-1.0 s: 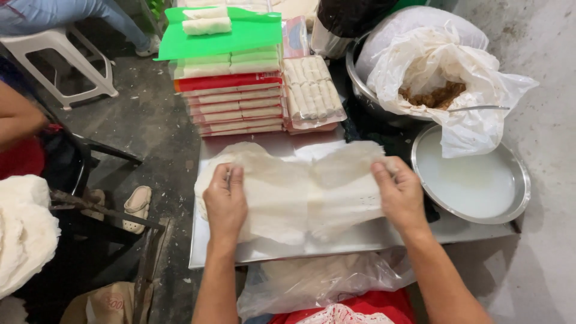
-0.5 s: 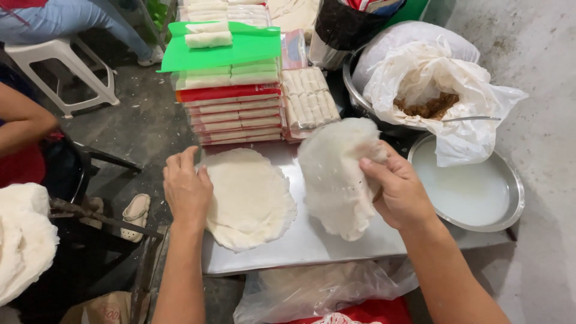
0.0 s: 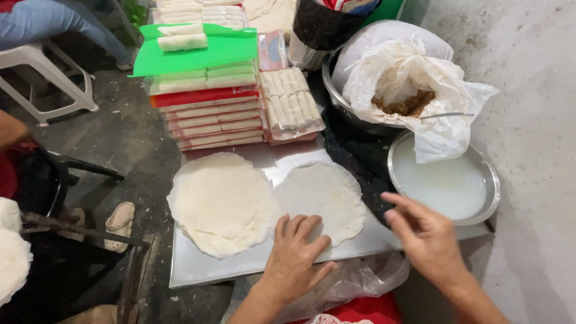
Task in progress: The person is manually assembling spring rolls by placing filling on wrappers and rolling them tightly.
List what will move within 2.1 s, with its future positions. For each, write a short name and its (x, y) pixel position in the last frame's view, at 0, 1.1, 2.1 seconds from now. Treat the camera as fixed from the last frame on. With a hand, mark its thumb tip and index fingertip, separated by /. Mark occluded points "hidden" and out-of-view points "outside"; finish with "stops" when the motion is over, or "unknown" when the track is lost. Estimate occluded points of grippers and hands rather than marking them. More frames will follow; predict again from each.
thin translucent spring roll wrapper: (319, 202) (317, 211) (322, 214)
metal spoon: (441, 115) (441, 115) (435, 101)
left hand: (335, 265)/(323, 247) (309, 250)/(314, 257) (320, 254)/(317, 258)
right hand: (389, 215)/(385, 193) (300, 205)/(311, 170) (462, 102)/(458, 109)

